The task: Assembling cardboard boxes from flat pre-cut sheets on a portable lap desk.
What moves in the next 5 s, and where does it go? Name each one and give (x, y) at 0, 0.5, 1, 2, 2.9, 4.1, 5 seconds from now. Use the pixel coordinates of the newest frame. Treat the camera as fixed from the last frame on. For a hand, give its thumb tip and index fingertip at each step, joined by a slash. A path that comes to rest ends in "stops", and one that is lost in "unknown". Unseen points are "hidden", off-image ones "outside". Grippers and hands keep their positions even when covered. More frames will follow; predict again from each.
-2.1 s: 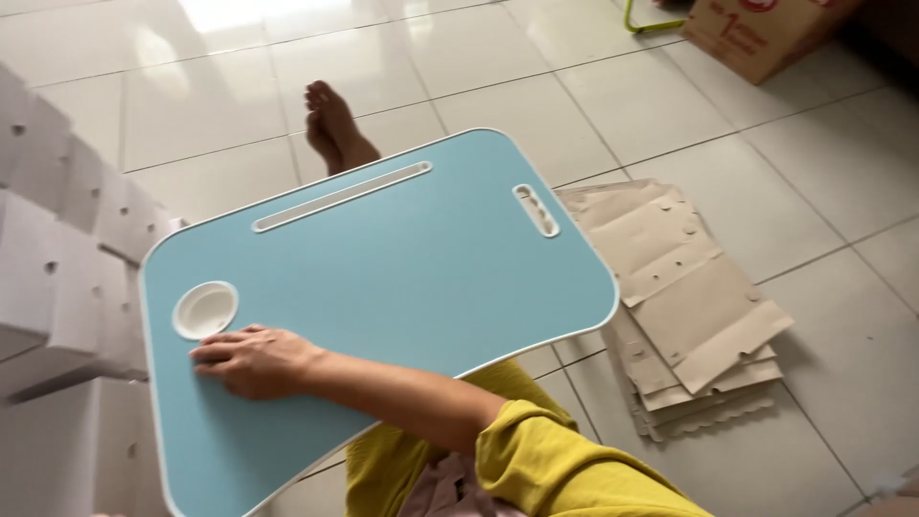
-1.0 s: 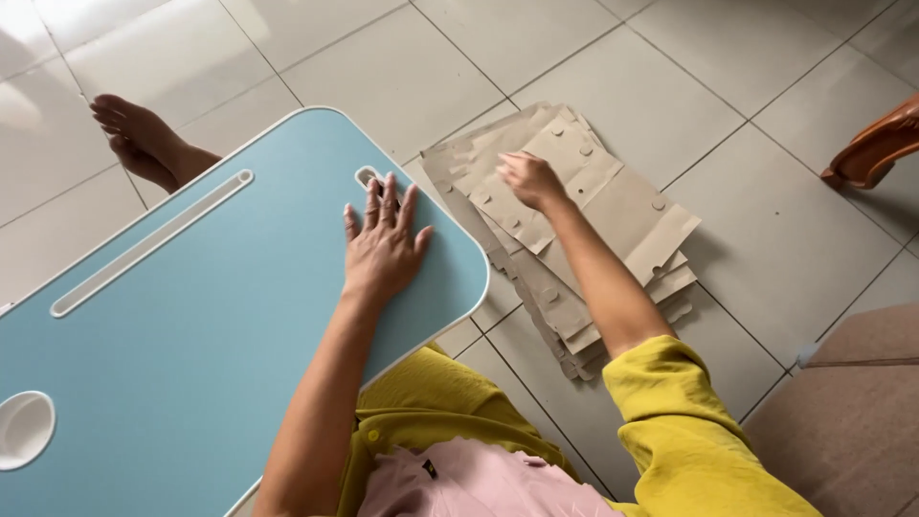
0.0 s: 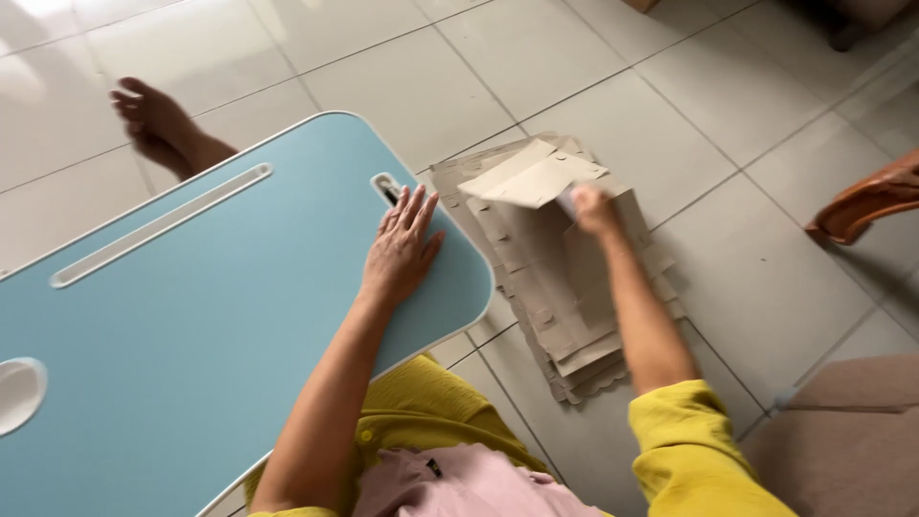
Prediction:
pre-cut cardboard box sheet: (553, 194) (250, 105) (205, 338) (252, 342) (253, 333) (237, 343) (247, 318)
left hand: (444, 237)/(435, 197) (194, 251)/(232, 223) outside (239, 497)/(226, 458) (305, 461)/(307, 416) (104, 407)/(25, 394) (301, 363)/(289, 316)
right hand: (577, 196)/(576, 202) (336, 173)/(333, 180) (351, 293)/(319, 324) (405, 370)/(407, 362) (341, 484)/(313, 395) (343, 263)/(348, 241) (244, 252)/(232, 228)

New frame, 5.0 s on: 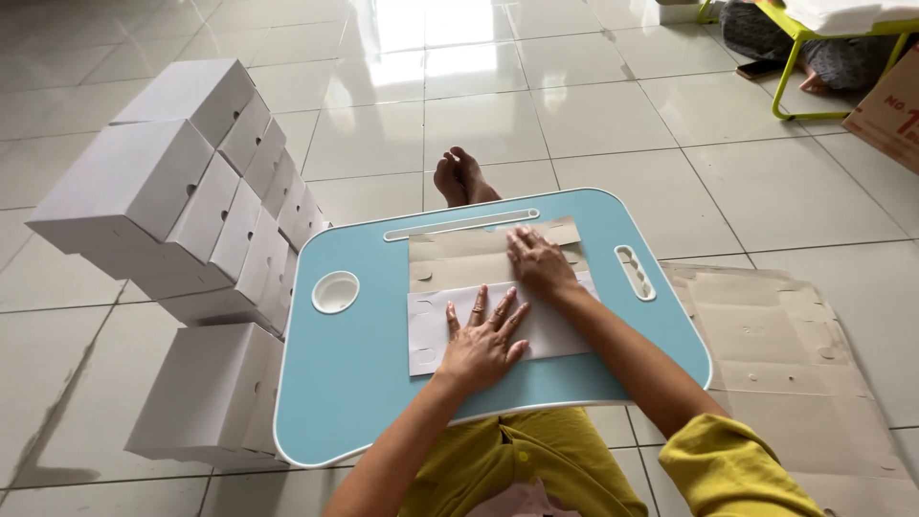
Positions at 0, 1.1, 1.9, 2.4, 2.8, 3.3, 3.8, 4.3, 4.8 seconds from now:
pre-cut cardboard box sheet: (495, 294) (502, 306) (495, 298) (510, 296) (504, 301) (504, 307) (508, 303) (504, 304) (507, 311)
left hand: (525, 343)/(526, 306) (512, 331)/(510, 300) (457, 285)/(444, 259) (460, 285)/(452, 255) (468, 286)/(463, 256) (506, 274)/(489, 250) (446, 283)/(434, 256) (434, 284)/(419, 251) (456, 333)/(438, 284)
right hand: (508, 250)/(504, 232) (501, 262)/(513, 265) (492, 250)/(492, 240) (443, 268)/(452, 247) (538, 256)/(555, 232) (545, 258)/(555, 233) (459, 298)/(457, 271) (578, 256)/(590, 233) (563, 272)/(568, 262)

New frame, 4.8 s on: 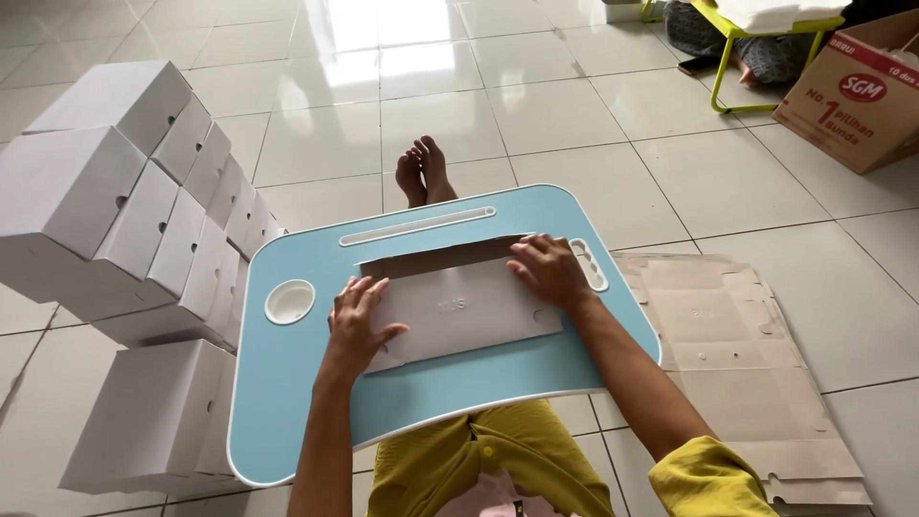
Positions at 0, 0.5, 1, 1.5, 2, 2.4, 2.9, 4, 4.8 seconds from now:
pre-cut cardboard box sheet: (457, 302) (459, 308) (455, 319) (455, 317) (455, 323) (459, 322) (463, 322) (454, 305) (452, 302)
left hand: (407, 326)/(387, 279) (415, 329)/(394, 278) (395, 409)/(394, 405) (434, 426)/(424, 410) (419, 436)/(383, 394) (385, 443)/(372, 424) (389, 438)/(395, 444) (447, 441)/(467, 412) (469, 446)/(514, 402)
right hand: (509, 261)/(514, 252) (498, 278)/(503, 261) (550, 378)/(542, 377) (487, 431)/(487, 392) (547, 385)/(555, 350) (570, 387)/(572, 342) (580, 386)/(573, 365) (523, 425)/(516, 407) (568, 338)/(560, 310)

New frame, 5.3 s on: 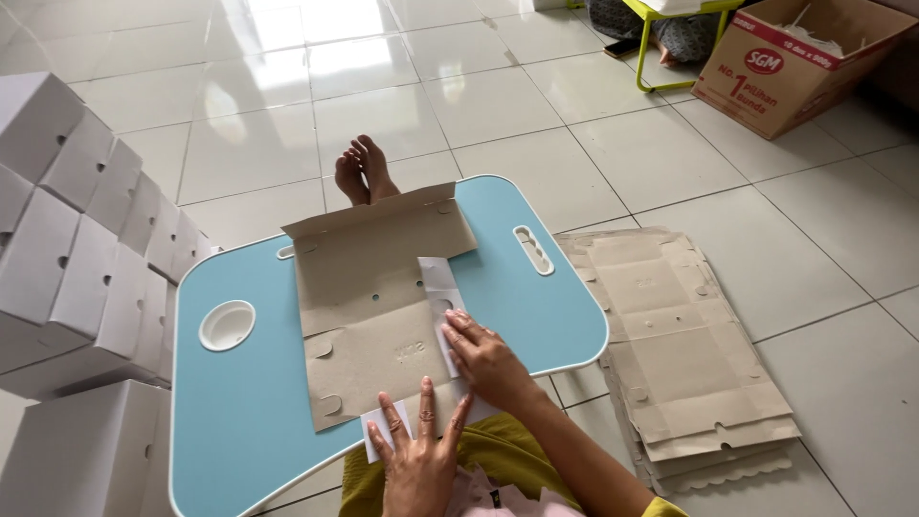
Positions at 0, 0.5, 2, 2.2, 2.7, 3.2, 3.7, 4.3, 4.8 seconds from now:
pre-cut cardboard box sheet: (391, 304) (391, 310) (395, 306) (400, 305) (399, 307) (401, 302) (396, 304) (401, 320) (401, 313)
left hand: (432, 452)/(472, 399) (319, 420)/(291, 391) (383, 384)/(332, 335) (383, 377)/(336, 325) (380, 329)/(361, 291) (399, 322)/(375, 288) (399, 322)/(374, 290) (403, 343)/(376, 307) (405, 341)/(379, 306)
right hand: (452, 350)/(445, 323) (450, 358)/(444, 331) (451, 366)/(460, 276) (455, 370)/(447, 274) (454, 372)/(429, 288) (434, 306)/(425, 279) (407, 319)/(417, 275) (391, 267)/(387, 241) (397, 244)/(396, 217)

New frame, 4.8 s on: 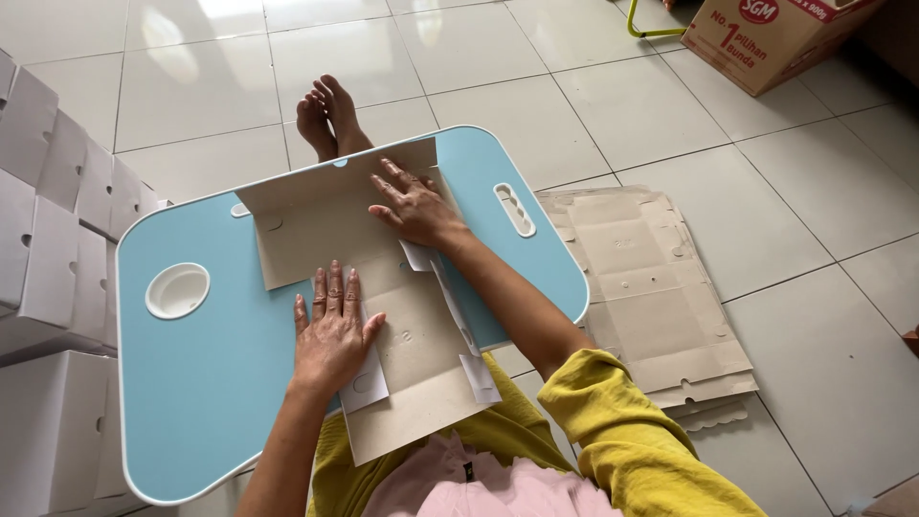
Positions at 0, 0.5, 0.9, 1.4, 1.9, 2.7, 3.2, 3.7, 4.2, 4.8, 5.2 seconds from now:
left hand: (382, 315)/(352, 277) (385, 314)/(355, 278) (384, 315)/(353, 278) (392, 305)/(361, 267) (250, 217)/(243, 215) (268, 180)/(277, 177) (359, 196)/(328, 176) (269, 206)/(252, 181) (389, 349)/(352, 306) (373, 361)/(341, 317) (385, 451)/(357, 440)
right hand: (370, 209)/(369, 179) (435, 159)/(441, 145) (463, 138)/(443, 136) (363, 190)/(386, 158) (354, 203)/(379, 172) (361, 203)/(383, 175) (357, 200)/(382, 171) (451, 206)/(445, 187) (421, 339)/(429, 285) (444, 344)/(439, 294) (477, 411)/(482, 376)

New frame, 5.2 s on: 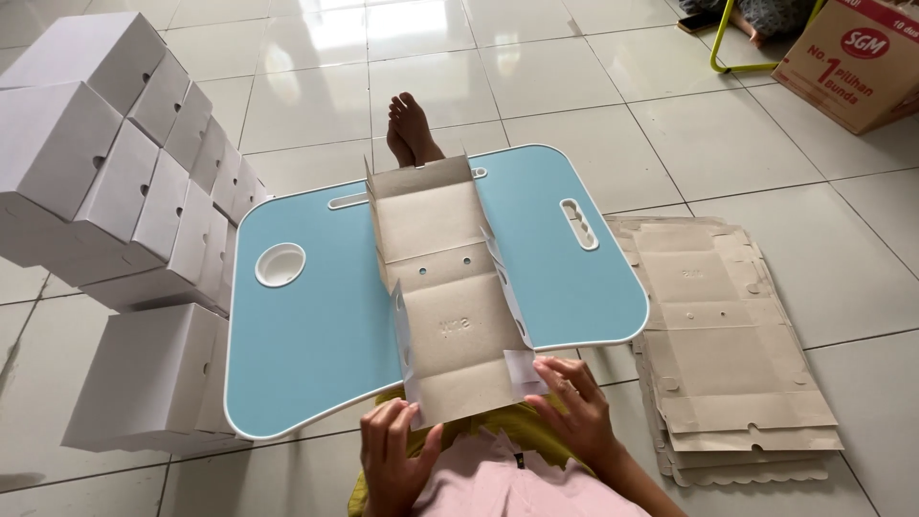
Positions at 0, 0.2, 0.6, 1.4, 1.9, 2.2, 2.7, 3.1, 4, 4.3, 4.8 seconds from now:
pre-cut cardboard box sheet: (445, 283) (445, 283) (445, 282) (439, 280) (425, 273) (416, 269) (412, 269) (413, 268) (424, 270) (432, 267) (451, 271)
left hand: (438, 425)/(415, 408) (430, 415)/(427, 408) (414, 394)/(412, 371) (386, 363)/(369, 325) (497, 363)/(487, 326) (490, 360)/(482, 319) (477, 363)/(472, 316) (483, 359)/(479, 314) (493, 355)/(495, 315) (377, 344)/(376, 308) (405, 355)/(412, 346)
right hand: (527, 399)/(535, 366) (531, 395)/(527, 374) (531, 377)/(522, 359) (513, 337)/(516, 339) (495, 337)/(495, 336) (502, 337)/(492, 331) (493, 333)/(490, 310) (498, 330)/(501, 316) (500, 335)/(496, 323) (523, 328)/(514, 315) (442, 383)/(440, 351)

